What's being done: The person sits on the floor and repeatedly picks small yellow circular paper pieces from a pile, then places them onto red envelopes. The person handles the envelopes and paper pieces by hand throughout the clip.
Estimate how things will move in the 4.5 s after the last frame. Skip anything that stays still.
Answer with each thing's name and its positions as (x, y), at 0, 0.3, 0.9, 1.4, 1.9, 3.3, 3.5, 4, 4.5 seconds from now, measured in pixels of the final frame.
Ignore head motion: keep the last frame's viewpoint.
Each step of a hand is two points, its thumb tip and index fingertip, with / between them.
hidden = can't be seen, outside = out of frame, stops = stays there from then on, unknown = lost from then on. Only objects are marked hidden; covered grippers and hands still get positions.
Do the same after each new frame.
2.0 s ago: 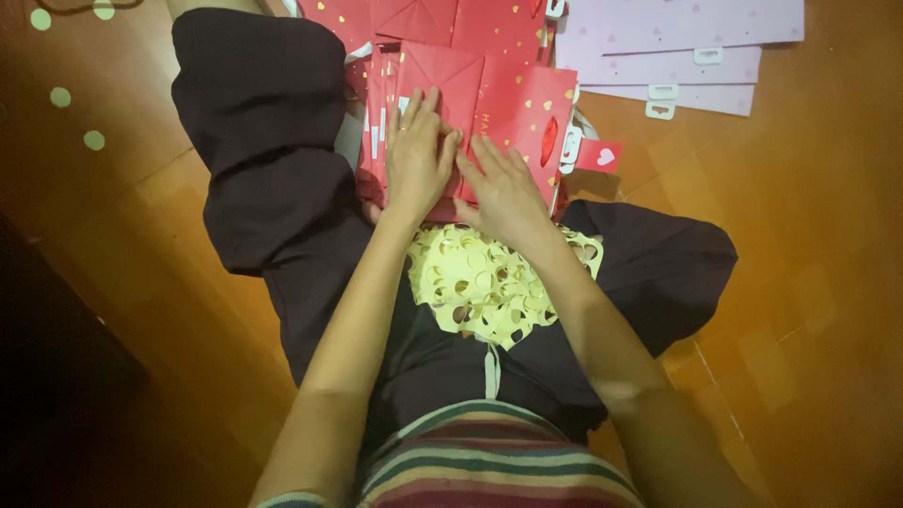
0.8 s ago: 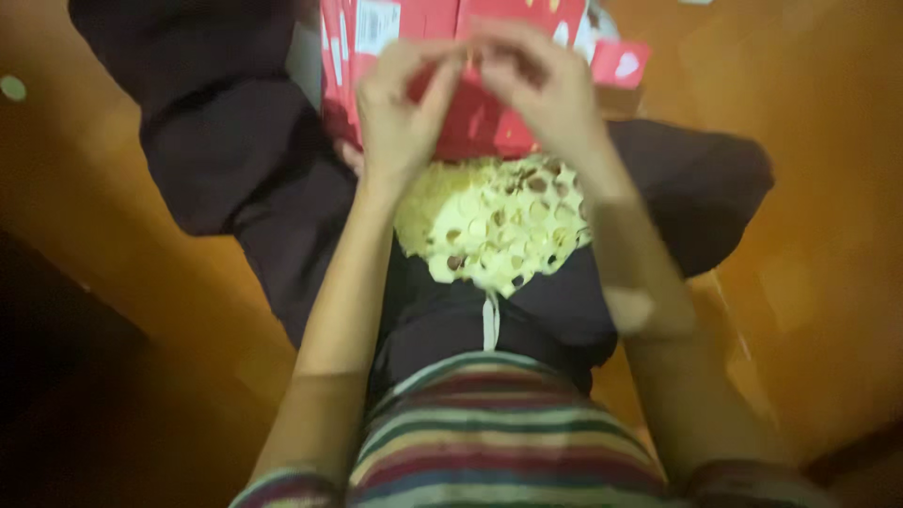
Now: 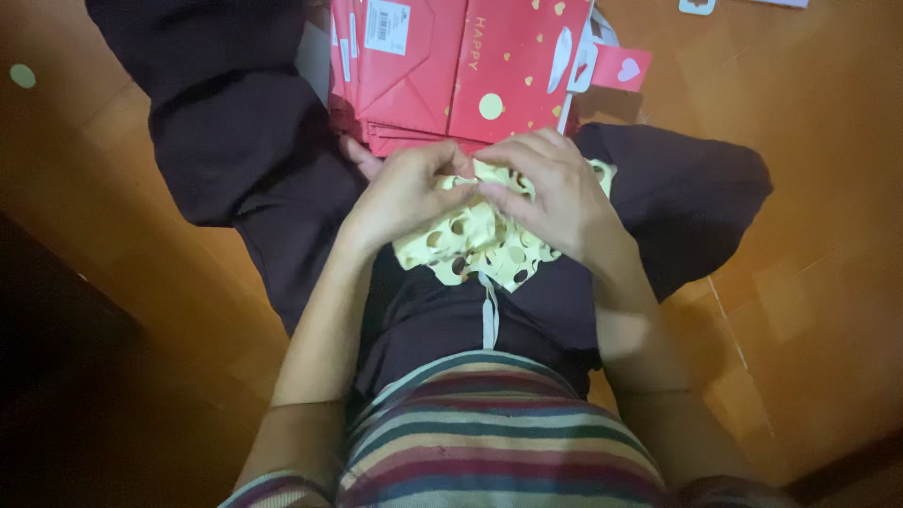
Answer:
yellow sheet with punched holes: (487, 230) (488, 222) (504, 164) (516, 157) (492, 152) (487, 167) stops
left hand: (476, 191)/(464, 179) (474, 157)/(480, 152) (484, 182)/(463, 118) (502, 158)/(500, 128) (455, 185)/(456, 169) (434, 6)/(432, 11) (430, 7)/(429, 11) (435, 9)/outside (432, 14)/(435, 12)
right hand: (482, 191)/(485, 158) (487, 196)/(494, 155) (532, 144)/(545, 120) (521, 142)/(526, 131) (509, 161)/(511, 155) (469, 17)/outside (480, 10)/outside (452, 8)/outside (450, 9)/outside

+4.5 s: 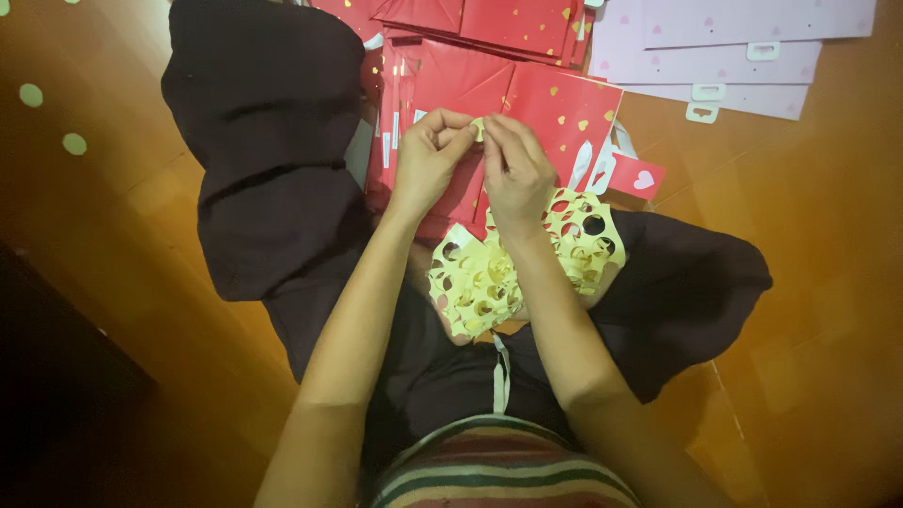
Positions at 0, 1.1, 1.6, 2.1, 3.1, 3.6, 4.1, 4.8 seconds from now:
small yellow paper circle: (493, 184) (493, 184) (493, 184) (493, 184) (493, 184) (482, 190) (509, 162) (485, 142)
small yellow paper circle: (478, 130) (475, 129) (454, 116) (452, 116) (462, 118) (462, 117) (482, 148) (472, 148)
left hand: (471, 129)/(473, 126) (460, 120)/(465, 129) (442, 104)/(450, 112) (441, 106)/(447, 110) (453, 110)/(456, 115) (452, 111)/(457, 116) (472, 146)/(479, 142) (474, 148)/(474, 134)
right hand: (490, 133)/(491, 120) (514, 140)/(519, 138) (501, 137)/(505, 136) (489, 140)/(501, 134) (498, 140)/(504, 130) (480, 197)/(492, 181) (512, 171)/(513, 170) (479, 180)/(481, 142)

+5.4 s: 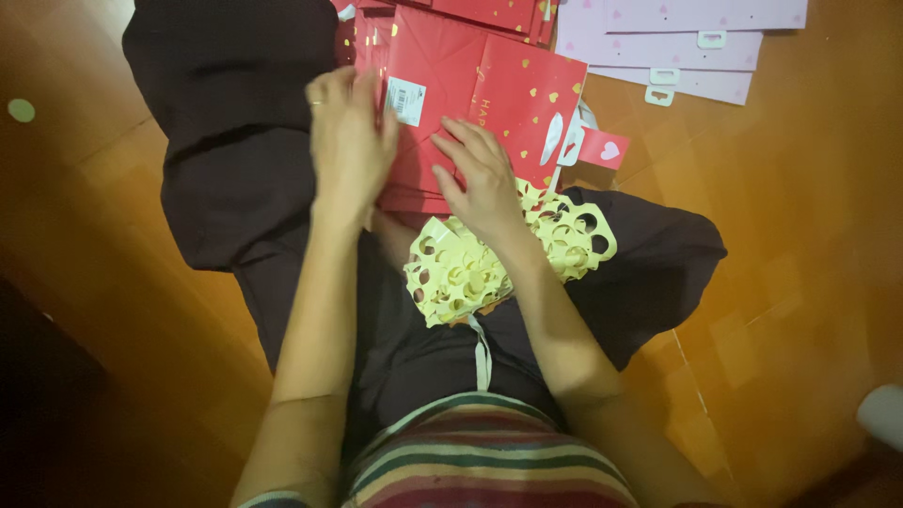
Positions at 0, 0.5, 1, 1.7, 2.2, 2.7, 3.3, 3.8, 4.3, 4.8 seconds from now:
red gift bag with gold hearts: (477, 107) (491, 92) (480, 68) (454, 9) stops
yellow sheet with punched holes: (491, 260) (491, 260) (491, 260) (520, 193) (501, 194) (504, 195) (483, 185) (484, 185) (486, 187) (478, 177)
left hand: (388, 112)/(376, 70) (447, 83)/(426, 31) unknown
right hand: (439, 168)/(438, 136) (466, 168)/(467, 138) (527, 156)/(528, 134) (606, 149)/(608, 128) (542, 170)/(551, 137) (571, 146)/(566, 122) (481, 164)/(496, 97) (480, 152)/(489, 121) (501, 150)/(508, 142) (527, 154)/(532, 146)

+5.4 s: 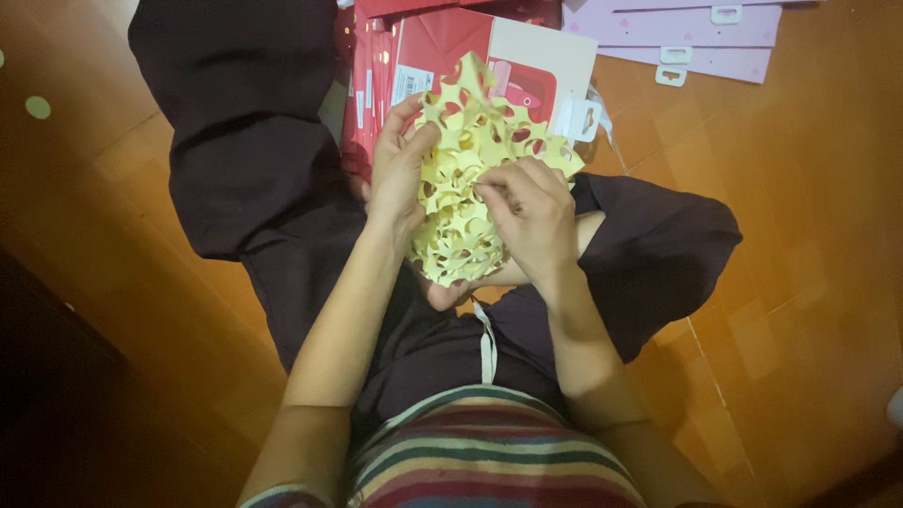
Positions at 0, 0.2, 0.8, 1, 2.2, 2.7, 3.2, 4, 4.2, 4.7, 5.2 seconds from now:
yellow sheet with punched holes: (473, 172) (472, 169) (475, 170) (479, 172) (484, 171) (479, 172) (485, 171) stops
bunch of yellow paper circles: hidden hidden (509, 138) (509, 135) (553, 129) (538, 151) (515, 159) (500, 148) (510, 148) (507, 149) (501, 148)
left hand: (437, 127)/(428, 97) (432, 125)/(425, 96) (470, 155)/(441, 127) (492, 159)/(464, 136) (472, 142)/(474, 135) (458, 131)/(464, 130) (478, 150)/(469, 134) (478, 147)/(491, 152) (471, 140)/(486, 150) (473, 143)/(468, 115) (462, 133)/(467, 131)
right hand: (483, 189)/(488, 177) (506, 182)/(513, 173) (514, 137)/(509, 134) (517, 133)/(509, 133) (554, 129)/(556, 128) (546, 151)/(548, 151) (518, 163)/(521, 158) (506, 151)/(513, 144) (514, 147)/(520, 148) (511, 149)/(512, 145) (502, 152)/(507, 147)

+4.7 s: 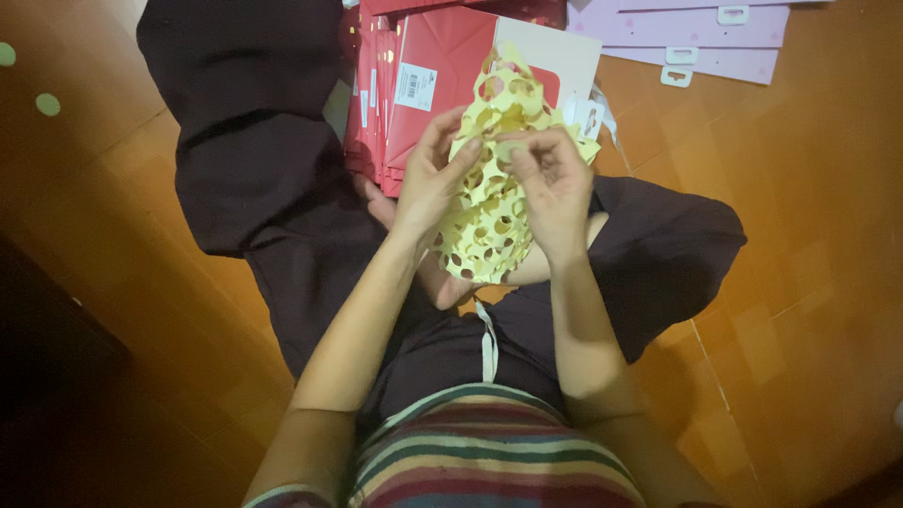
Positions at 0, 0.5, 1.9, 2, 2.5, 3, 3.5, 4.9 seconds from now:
yellow sheet with punched holes: (494, 169) (492, 173) (493, 184) (494, 187) (495, 197) (493, 193) stops
bunch of yellow paper circles: (511, 148) (505, 147) (537, 139) (539, 138) (520, 142) (527, 143) (533, 143) (540, 145)
left hand: (477, 142)/(473, 115) (466, 132)/(471, 131) (470, 135)/(470, 135) (482, 143)/(465, 125) (479, 148)/(481, 136) (478, 149)/(484, 144) (468, 140)/(475, 140) (469, 144)/(465, 136)
right hand: (515, 148)/(517, 145) (506, 151)/(511, 147) (537, 140)/(539, 133) (541, 138)/(543, 132) (522, 146)/(524, 141) (511, 154)/(516, 147) (539, 143)/(545, 140) (548, 148)/(553, 136)

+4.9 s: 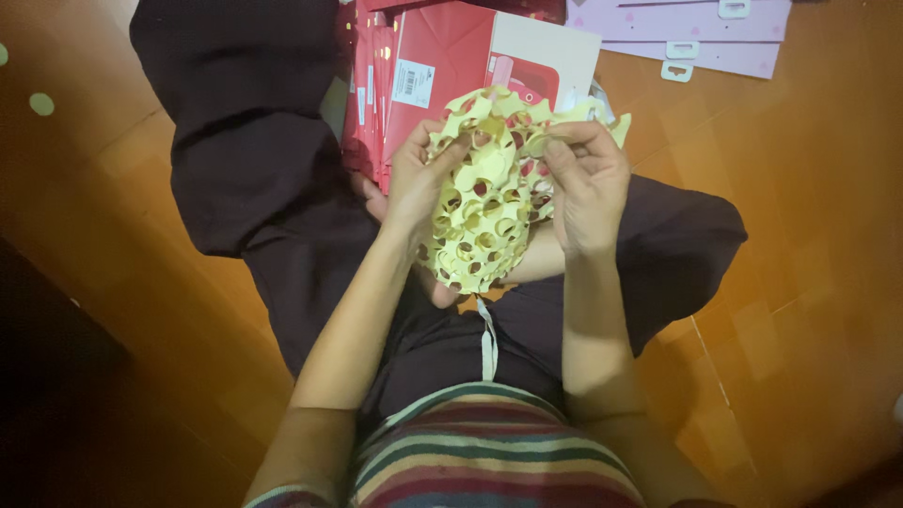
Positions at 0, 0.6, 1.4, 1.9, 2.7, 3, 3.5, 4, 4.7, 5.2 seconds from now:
bunch of yellow paper circles: (539, 143) (496, 188) (505, 171) (457, 216) (557, 157) (541, 162) (528, 169) (523, 168) (520, 168) (550, 163)
left hand: (467, 141)/(463, 134) (465, 137)/(463, 122) (460, 137)/(455, 106) (457, 133)/(451, 106) (489, 159)/(461, 110) (488, 168)/(478, 126) (496, 173)/(494, 131) (491, 163)/(483, 127) (491, 159)/(487, 130) (479, 157)/(482, 134)
right hand: (547, 146)/(552, 133) (489, 200)/(485, 188) (492, 185)/(499, 151) (457, 224)/(452, 208) (539, 158)/(539, 151) (523, 164)/(527, 156) (514, 169)/(524, 166) (511, 168)/(523, 163) (507, 168)/(520, 163) (528, 162)/(539, 145)

